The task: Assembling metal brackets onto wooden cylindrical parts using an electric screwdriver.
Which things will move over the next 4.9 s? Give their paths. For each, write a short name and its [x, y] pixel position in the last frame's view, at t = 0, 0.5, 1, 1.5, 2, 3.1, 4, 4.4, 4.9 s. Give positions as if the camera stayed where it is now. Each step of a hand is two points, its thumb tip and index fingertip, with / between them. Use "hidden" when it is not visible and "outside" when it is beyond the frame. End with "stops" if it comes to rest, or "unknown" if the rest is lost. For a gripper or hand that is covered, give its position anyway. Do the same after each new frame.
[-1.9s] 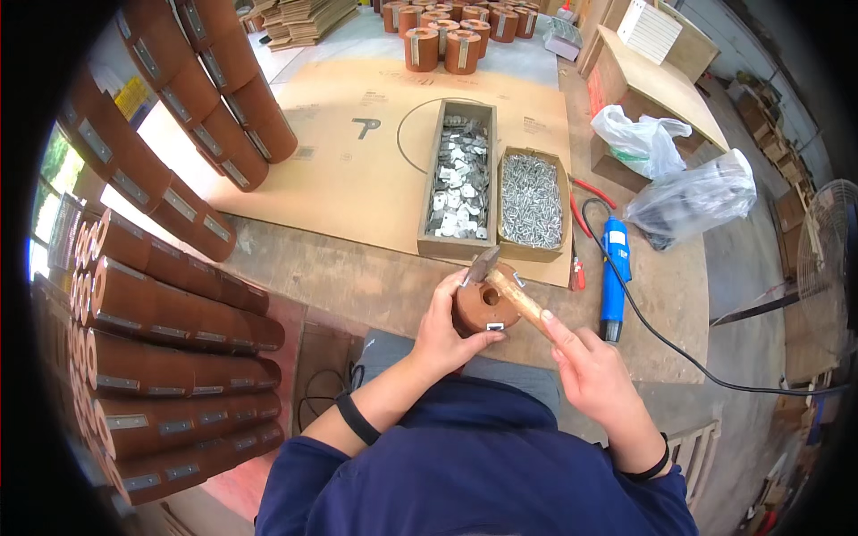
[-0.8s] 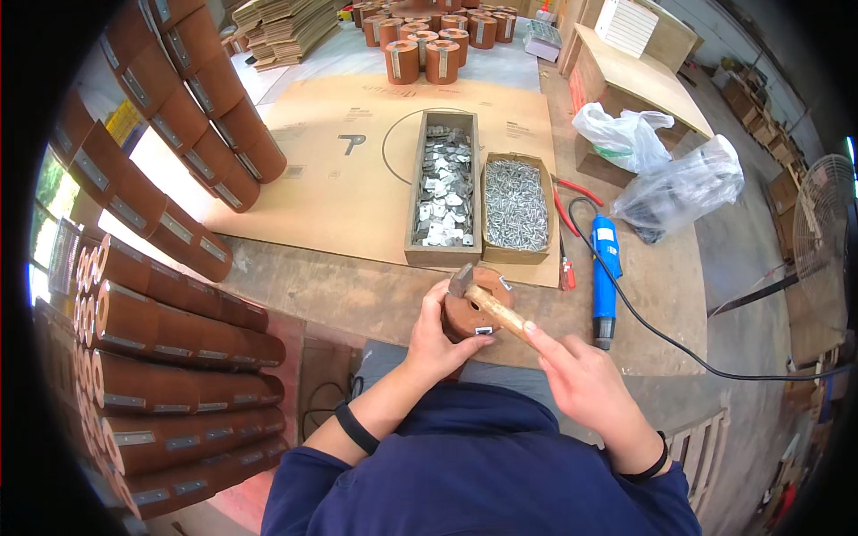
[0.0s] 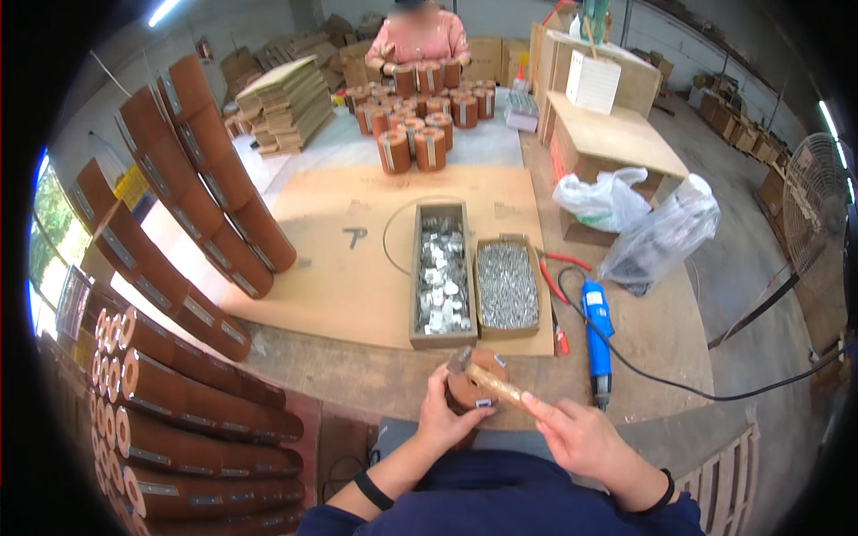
wooden-handled hammer: [496, 385] [499, 378] [516, 367] [504, 380] [499, 385] [635, 301] [635, 310] [641, 329] [641, 329]
left hand: [491, 411]/[450, 367] [493, 413]/[452, 367] [495, 409]/[457, 364] [496, 414]/[457, 368] [492, 412]/[456, 366] [478, 412]/[444, 370] [478, 414]/[446, 372] [475, 412]/[443, 369] [463, 407]/[436, 364]
right hand: [544, 429]/[527, 397] [540, 421]/[525, 390] [549, 416]/[535, 383] [548, 423]/[529, 391] [547, 427]/[526, 396] [648, 334]/[651, 308] [636, 335]/[642, 324] [563, 384]/[567, 383] [561, 488]/[564, 485]

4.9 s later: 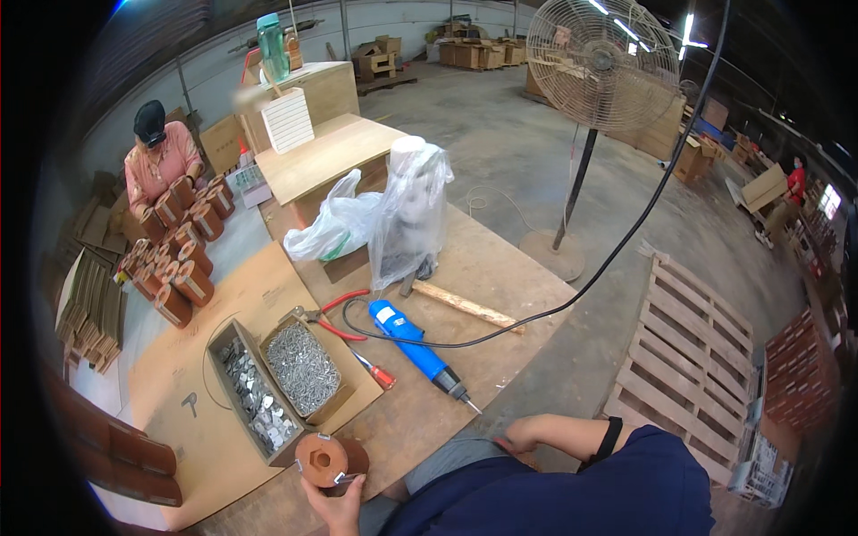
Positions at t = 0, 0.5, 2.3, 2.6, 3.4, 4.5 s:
left hand: [363, 478]/[313, 463] [356, 484]/[314, 459] [355, 486]/[319, 474] [315, 482]/[310, 483] [322, 479]/[314, 481] [322, 481]/[318, 488]
right hand: [518, 459]/[521, 454] [525, 481]/[525, 478] [497, 443]/[488, 440] [500, 442]/[492, 440] [427, 439]/[420, 440] [478, 449]/[486, 440]

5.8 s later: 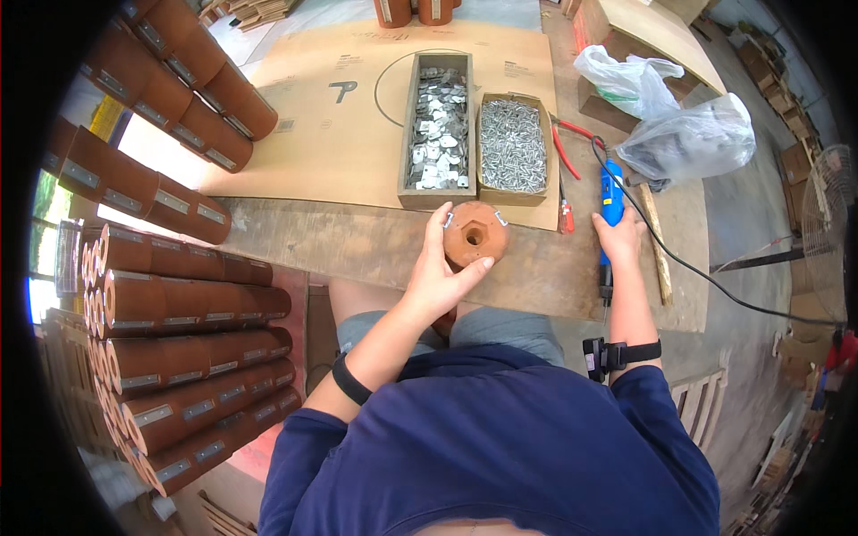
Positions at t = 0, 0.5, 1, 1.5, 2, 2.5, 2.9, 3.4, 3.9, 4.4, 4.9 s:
brown wooden cylinder with center hole: [475, 237] [474, 238] [483, 252] stops
left hand: [485, 259]/[446, 206] [468, 259]/[444, 207] [494, 290]/[461, 220] [440, 174]/[434, 147] [422, 179]/[418, 165] [449, 182]/[445, 178] [479, 215]/[478, 207] [487, 220]/[487, 217] [491, 220]/[489, 216] [471, 218]/[478, 202] [477, 281]/[485, 278]

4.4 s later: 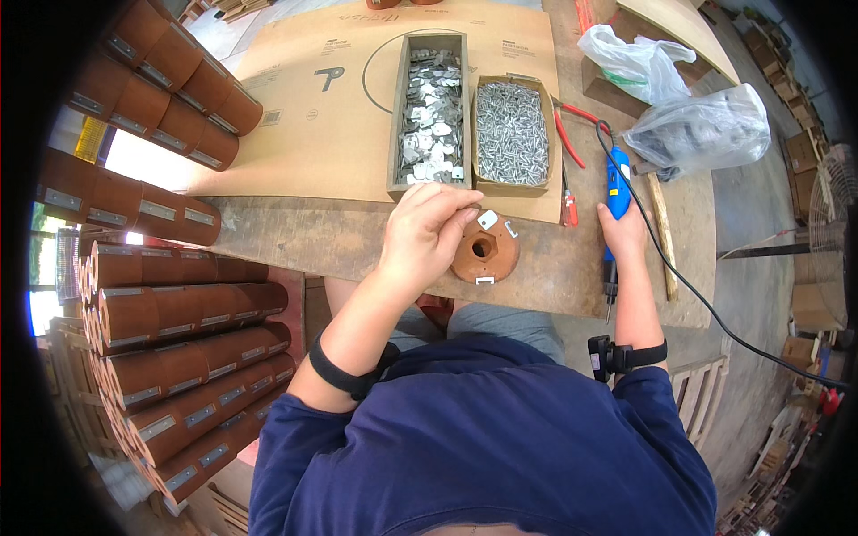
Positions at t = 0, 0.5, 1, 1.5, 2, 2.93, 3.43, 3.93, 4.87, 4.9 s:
blue electric screwdriver: [617, 213] [617, 213] [617, 213] [618, 213] [617, 212] [614, 209] [612, 209] [614, 208] [700, 307] [699, 307]
left hand: [467, 213]/[474, 196] [474, 281]/[482, 278] [485, 292]/[483, 263] [482, 287]/[481, 266] [482, 285]/[477, 268] [490, 167]/[501, 156] [496, 167]/[498, 159] [527, 147]/[519, 144] [485, 317]/[481, 303] [483, 318]/[480, 304]
right hand: [601, 206]/[628, 199] [602, 206]/[630, 196] [602, 207]/[630, 196] [601, 207]/[630, 196] [602, 206]/[630, 195] [600, 206]/[627, 197] [598, 210]/[628, 199] [600, 209]/[626, 198] [698, 324]/[730, 213] [696, 325]/[729, 213]

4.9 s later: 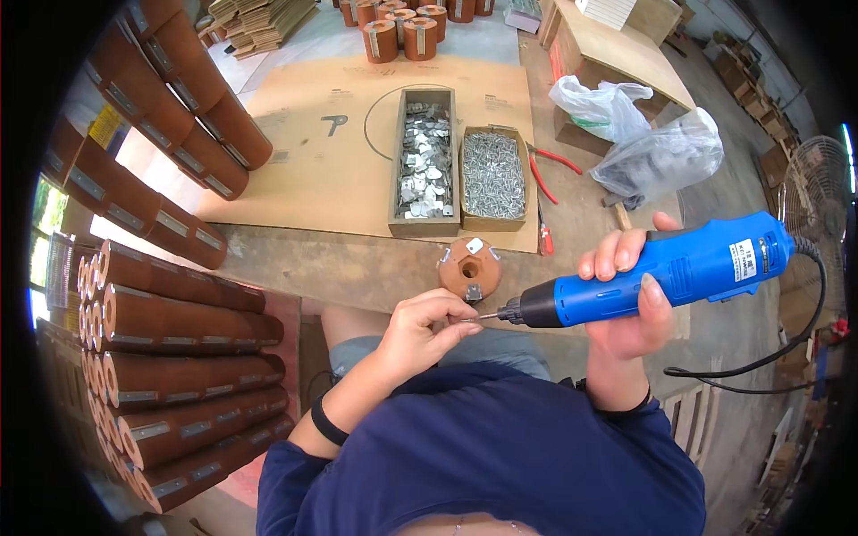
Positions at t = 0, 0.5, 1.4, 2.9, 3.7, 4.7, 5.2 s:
blue electric screwdriver: [650, 277] [644, 273] [615, 227] [574, 195] [572, 195] [621, 232] [599, 266]
small metal bracket plate: [475, 245] [475, 245] [475, 245] [475, 245] [475, 245] [475, 245] [481, 263]
small silver screw: [473, 318] [478, 319] [467, 289] hidden hidden hidden hidden
left hand: [474, 328]/[471, 315] [479, 328]/[477, 316] [469, 310]/[482, 278] [483, 304]/[475, 277] [481, 301]/[472, 278] [479, 306]/[474, 282] [474, 317]/[468, 287]
right hand: [648, 289]/[665, 204] [627, 292]/[651, 202] [514, 250]/[566, 172] [492, 229]/[523, 169] [488, 237]/[517, 171] [612, 221]/[622, 200] [598, 249]/[596, 250]

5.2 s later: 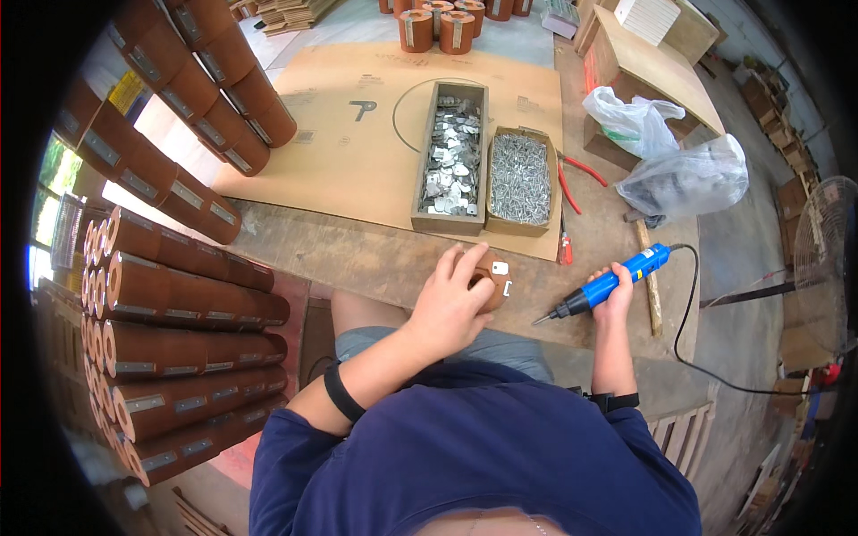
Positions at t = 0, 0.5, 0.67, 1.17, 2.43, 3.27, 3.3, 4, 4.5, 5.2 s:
brown wooden cylinder with center hole: [483, 281] [469, 258] [466, 254] [467, 256] [467, 256] [495, 270] [495, 270] [494, 266] [494, 266] [483, 269]
small metal bracket plate: [500, 268] [487, 265] hidden hidden [473, 280] [495, 293] [495, 293] [494, 293] [491, 293] [483, 292]
small metal bracket plate: hidden hidden hidden [442, 243] [445, 249] [478, 258] [478, 259] [472, 245] [471, 246] [466, 254]
left hand: [486, 321]/[484, 291] [469, 289]/[476, 244] [488, 289]/[494, 255] [457, 264]/[462, 247] [468, 293]/[469, 270] [491, 311]/[495, 278] [491, 312]/[495, 279] [490, 301]/[493, 280] [488, 301]/[494, 277] [497, 205]/[500, 198]

